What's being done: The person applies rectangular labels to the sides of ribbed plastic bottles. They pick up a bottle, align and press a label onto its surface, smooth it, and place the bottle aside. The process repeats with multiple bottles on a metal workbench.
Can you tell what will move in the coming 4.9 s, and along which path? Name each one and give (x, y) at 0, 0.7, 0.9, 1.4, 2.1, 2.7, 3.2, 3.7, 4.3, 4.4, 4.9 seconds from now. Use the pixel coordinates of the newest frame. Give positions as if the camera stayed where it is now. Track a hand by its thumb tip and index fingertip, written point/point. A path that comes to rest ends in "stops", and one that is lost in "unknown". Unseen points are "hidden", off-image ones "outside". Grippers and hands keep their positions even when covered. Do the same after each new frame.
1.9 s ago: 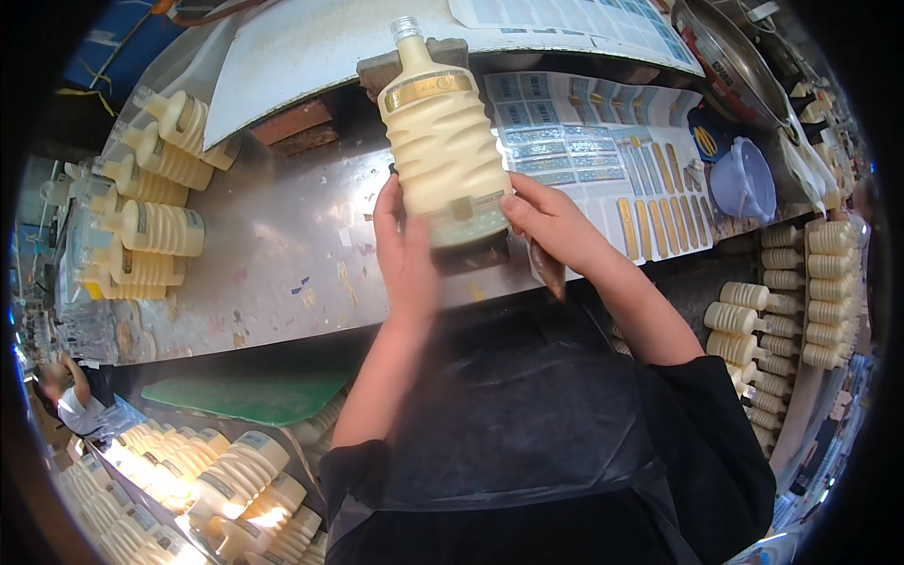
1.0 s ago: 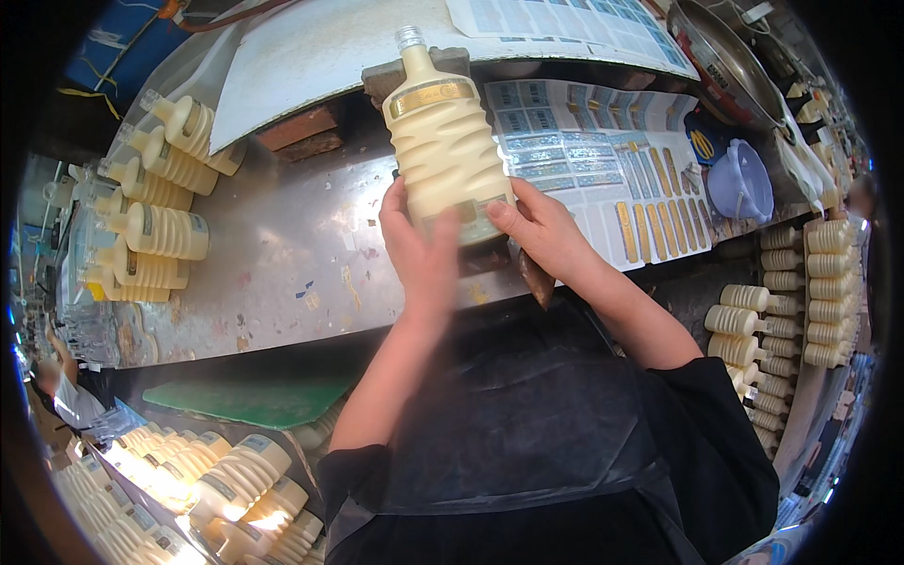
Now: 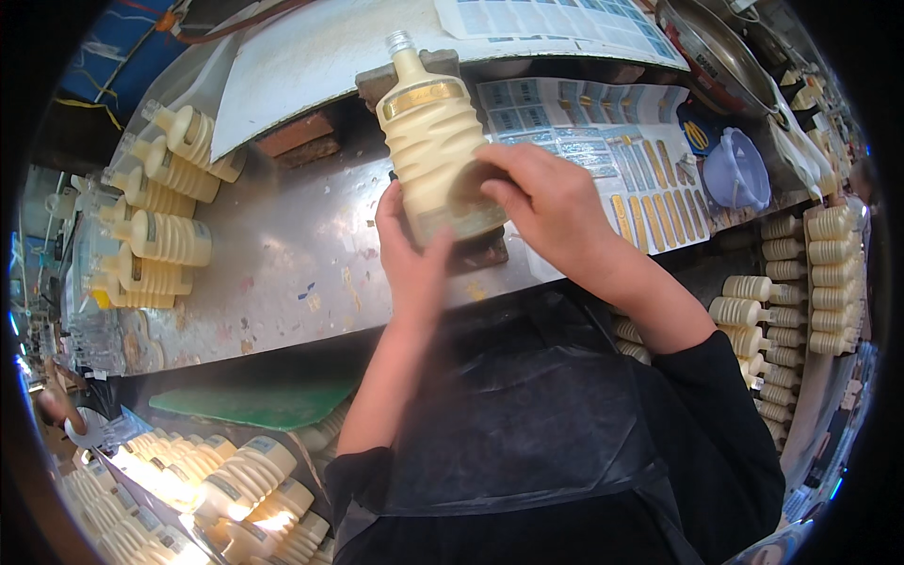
cream ribbed bottle: (439, 155) (437, 156) (437, 159) (436, 158) (447, 153) (446, 152) (443, 152) (433, 156) (411, 162) (412, 163) (421, 162)
brown flat scraper: (477, 184) (521, 207) (530, 207) (531, 254) (525, 167) (471, 215) (466, 216) (510, 225) (481, 222) (494, 218) (486, 229)
left hand: (442, 225)/(396, 185) (418, 209)/(389, 191) (400, 213)/(393, 190) (402, 217)/(395, 192) (478, 236)/(427, 190) (461, 230)/(425, 192) (463, 242)/(413, 197) (416, 209)/(389, 190) (404, 218)/(371, 201) (399, 221)/(372, 204) (390, 218)/(387, 196)
right hand: (499, 193)/(489, 166) (530, 207)/(533, 172) (532, 188)/(518, 173) (494, 195)/(477, 195) (533, 186)/(522, 162) (499, 261)/(478, 242) (492, 219)/(490, 187) (514, 210)/(520, 192) (496, 218)/(490, 189) (502, 211)/(497, 186) (501, 210)/(497, 186)

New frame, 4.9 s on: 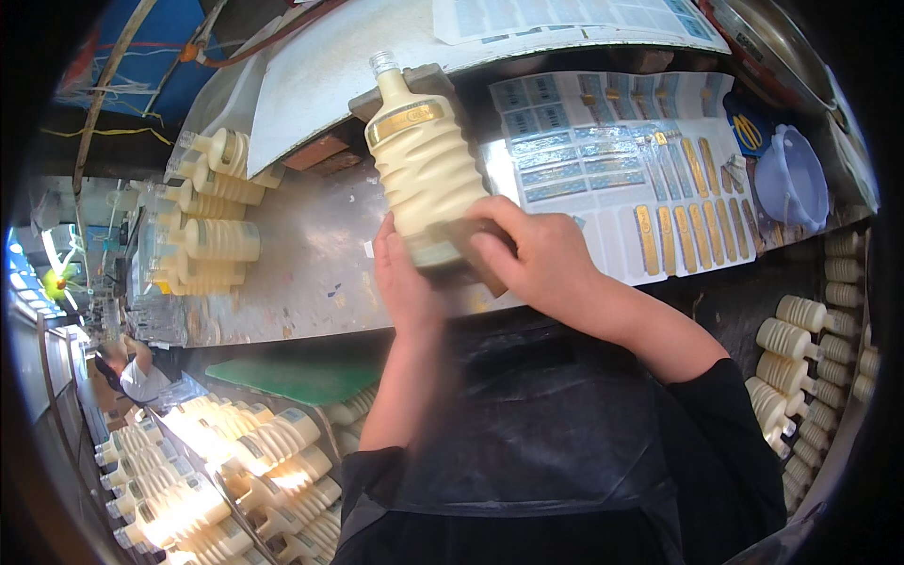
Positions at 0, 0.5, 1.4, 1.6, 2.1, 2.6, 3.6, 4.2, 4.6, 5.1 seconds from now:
brown flat scraper: (476, 249) (448, 266) (504, 226) (521, 219) (505, 244) (469, 250) (529, 129) (548, 197) (560, 254) (571, 334)
narrow blue strip label: (570, 242) (570, 242) (570, 242) (570, 242) (570, 242) (570, 242) (570, 242) (570, 242) (584, 257) (538, 215)
left hand: (393, 233)/(398, 208) (457, 249)/(412, 209) (441, 241)/(405, 210) (410, 226)/(403, 209) (409, 233)/(405, 209) (418, 233)/(410, 210) (446, 256)/(405, 211) (462, 250)/(434, 208) (485, 273)/(484, 261) (521, 260)/(501, 241)
right hand: (492, 229)/(490, 203) (479, 260)/(449, 252) (508, 212)/(517, 198) (518, 211)/(527, 201) (510, 234)/(514, 210) (485, 246)/(486, 218) (532, 111)/(523, 97) (594, 282)/(583, 264) (580, 304)/(577, 280) (549, 259)/(526, 243)

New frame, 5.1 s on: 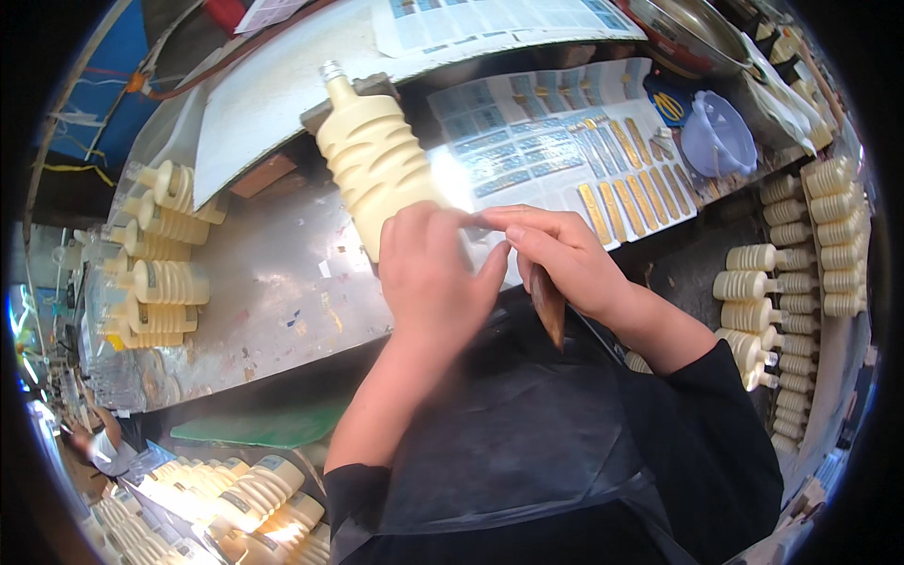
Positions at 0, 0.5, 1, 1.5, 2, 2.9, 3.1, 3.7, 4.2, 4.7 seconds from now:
brown flat scraper: (548, 304) (501, 273) (432, 161) (436, 164) (432, 167) (451, 165) (450, 161) (441, 175) (452, 179) (456, 191)
narrow blue strip label: (485, 199) (415, 158) (341, 120) (343, 122) (343, 120) (353, 123) (355, 120) (355, 122) (356, 130) (352, 141)
left hand: (486, 243)/(467, 223) (390, 201)/(381, 193) (328, 143)/(330, 145) (328, 143)/(336, 139) (330, 140)/(335, 139) (313, 146)/(334, 137) (323, 141)/(341, 134) (327, 137)/(343, 135) (321, 173)/(341, 154) (313, 181)/(344, 152)
right hand: (513, 235)/(487, 228) (426, 221)/(412, 206) (380, 111)/(392, 117) (388, 114)/(399, 119) (388, 116)/(398, 121) (402, 106)/(399, 112) (391, 111)/(392, 116) (386, 121)/(392, 121) (400, 123)/(383, 119) (406, 128)/(383, 113)

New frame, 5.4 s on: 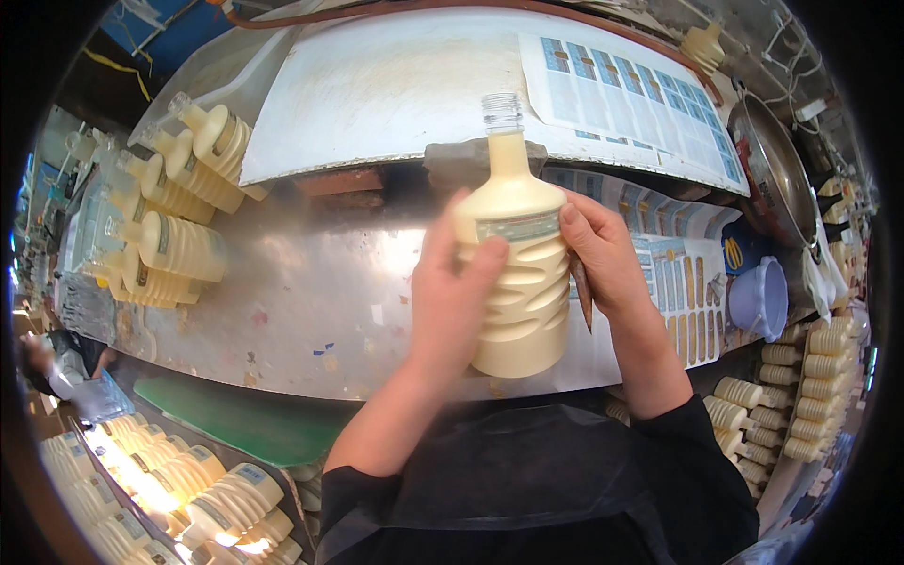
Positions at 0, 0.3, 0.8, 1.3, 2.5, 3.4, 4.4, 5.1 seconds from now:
cream ribbed bottle: (516, 271) (530, 272) (502, 261) (499, 263) (497, 264) (504, 268) (503, 265) (512, 299)
brown flat scraper: (582, 290) (599, 287) (576, 268) (560, 275) (527, 148) (490, 130) (542, 147) (536, 149)
narrow blue strip label: (518, 227) (540, 226) (499, 204) (489, 208) stops
left hand: (498, 236)/(471, 196) (523, 241)/(477, 197) (441, 206)/(459, 185) (439, 198)/(450, 185) (448, 205)/(446, 192) (453, 197)/(462, 185) (489, 238)/(453, 197) (530, 239)/(492, 202)
right hand: (558, 203)/(529, 191) (591, 198)/(542, 187) (552, 187)/(532, 182) (525, 193)/(521, 190) (540, 144)/(542, 114) (490, 159)/(489, 112) (562, 152)/(558, 122) (442, 175)/(433, 150)

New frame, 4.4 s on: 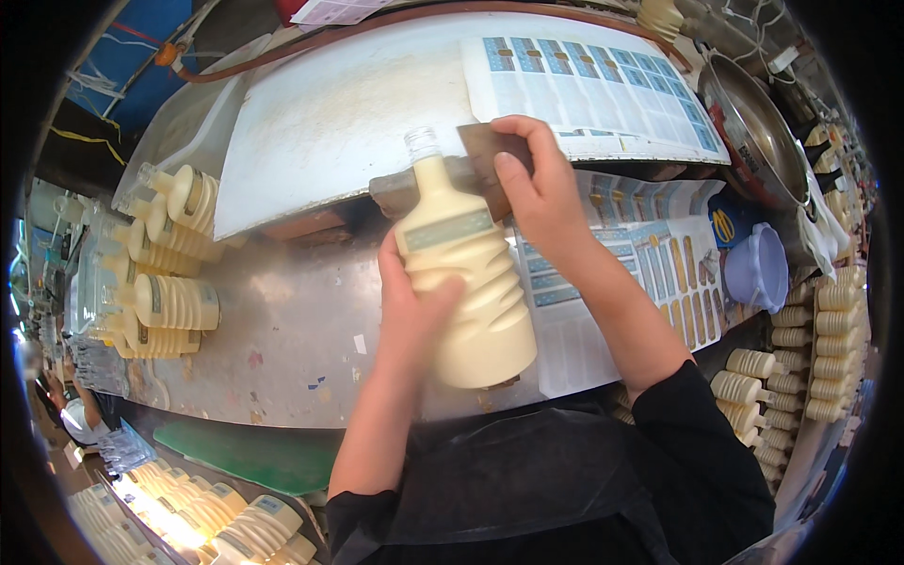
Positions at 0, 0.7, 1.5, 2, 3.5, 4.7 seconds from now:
cream ribbed bottle: (468, 285) (479, 319) (464, 286) (464, 281) (446, 282) (460, 274)
brown flat scraper: (489, 158) (482, 162) (474, 167) (446, 169) (663, 185) (674, 254)
narrow blue strip label: (449, 230) (445, 229) (440, 228) (434, 224) (420, 229) (440, 211)
left hand: (446, 263)/(411, 223) (487, 257)/(446, 224) (399, 231)/(411, 218) (465, 287)/(432, 246) (440, 327)/(366, 269) (474, 352)/(422, 308)
right hand: (510, 160)/(502, 128) (386, 210)/(373, 187) (495, 168)/(489, 137) (468, 170)/(457, 138) (668, 142)/(662, 149) (653, 195)/(644, 187)

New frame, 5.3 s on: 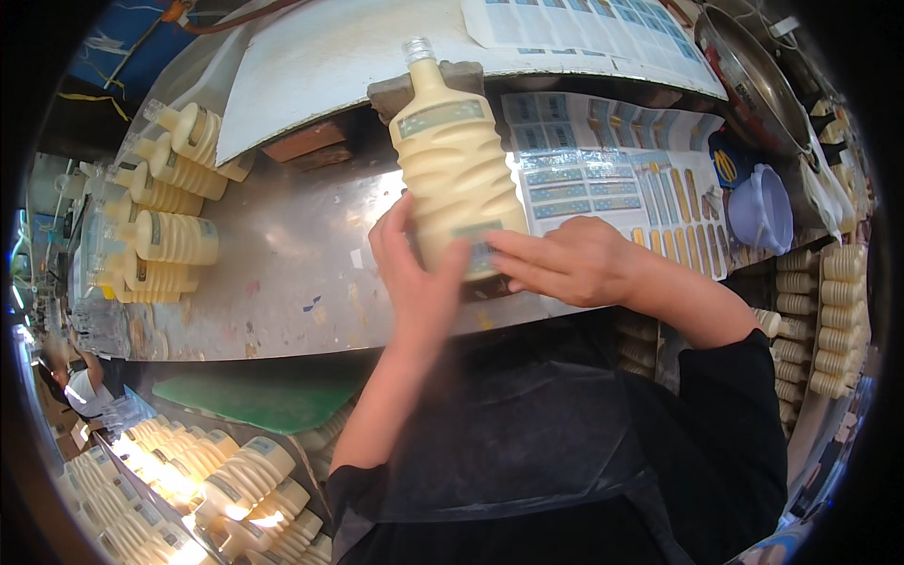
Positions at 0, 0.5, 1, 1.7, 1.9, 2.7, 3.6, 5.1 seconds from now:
brown flat scraper: (609, 237) (534, 302) (536, 303) (535, 301) (536, 299) (538, 306) (547, 299) (500, 198)
left hand: (461, 244)/(409, 197) (463, 249)/(404, 201) (453, 250)/(401, 201) (460, 247)/(404, 200) (456, 246)/(402, 199) (440, 245)/(405, 202) (476, 253)/(411, 209) (442, 228)/(404, 199)
right hand: (526, 271)/(520, 261) (490, 246)/(519, 185) (492, 244)/(518, 182) (486, 241)/(512, 184) (486, 239)/(511, 181) (487, 249)/(510, 177) (501, 224)/(514, 192) (517, 202)/(511, 179)

